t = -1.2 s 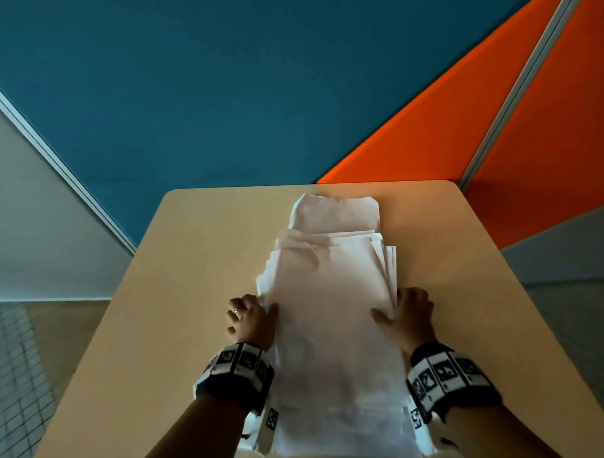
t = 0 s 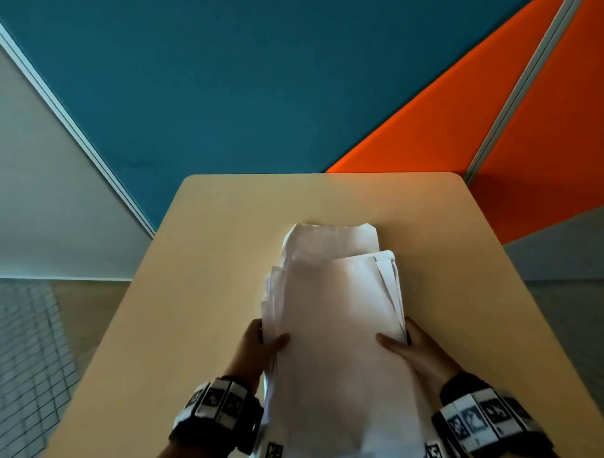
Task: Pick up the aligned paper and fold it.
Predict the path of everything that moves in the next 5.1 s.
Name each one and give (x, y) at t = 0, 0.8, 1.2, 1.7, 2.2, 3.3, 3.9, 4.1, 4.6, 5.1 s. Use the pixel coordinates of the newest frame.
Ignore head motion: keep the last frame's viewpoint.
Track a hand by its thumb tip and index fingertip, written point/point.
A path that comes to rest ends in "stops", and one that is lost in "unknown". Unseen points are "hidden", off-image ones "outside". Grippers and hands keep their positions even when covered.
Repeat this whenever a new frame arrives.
stack of white paper sheets: (338, 348) (381, 193) (390, 241) (374, 317) (356, 362) (376, 412) (379, 414) (374, 403) (375, 427) (389, 441)
left hand: (298, 334)/(279, 324) (280, 234)/(285, 222) (285, 250)/(288, 236) (297, 294)/(284, 270) (289, 328)/(277, 277) (299, 298)/(281, 309) (308, 360)/(275, 266) (310, 362)/(309, 316) (312, 362)/(311, 309) (316, 364)/(313, 321)
right hand: (375, 337)/(380, 320) (426, 273)/(440, 230) (441, 288)/(455, 275) (446, 337)/(460, 296) (418, 375)/(440, 317) (463, 368)/(453, 324) (464, 372)/(563, 312) (445, 404)/(429, 348) (449, 393)/(437, 341) (488, 443)/(457, 361)

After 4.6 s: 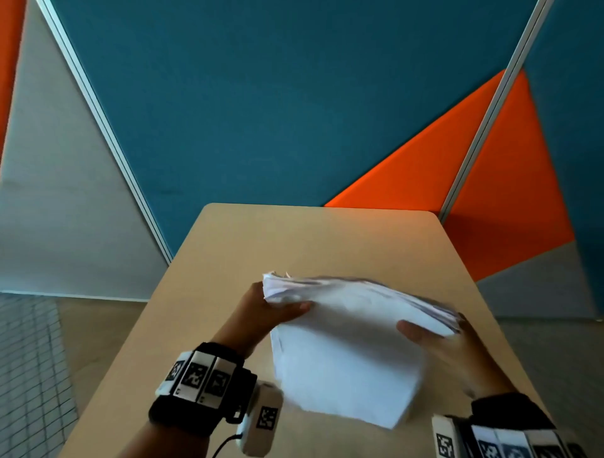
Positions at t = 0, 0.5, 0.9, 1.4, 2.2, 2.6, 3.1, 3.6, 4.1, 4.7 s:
stack of white paper sheets: (352, 348) (359, 346) (357, 349) (361, 351) (354, 324) (352, 323) (348, 302) (322, 323) stops
left hand: (314, 307)/(313, 283) (316, 307)/(314, 286) (317, 294)/(302, 270) (327, 322)/(306, 267) (324, 306)/(323, 284) (318, 310)/(299, 283) (303, 307)/(294, 296) (283, 317)/(275, 319) (300, 390)/(255, 335) (292, 382)/(259, 335)
right hand: (398, 325)/(392, 297) (411, 335)/(402, 304) (398, 331)/(429, 276) (419, 302)/(412, 285) (382, 320)/(389, 307) (378, 334)/(390, 316) (384, 334)/(384, 337) (361, 325)/(364, 320) (348, 359)/(376, 338) (350, 381)/(378, 340)

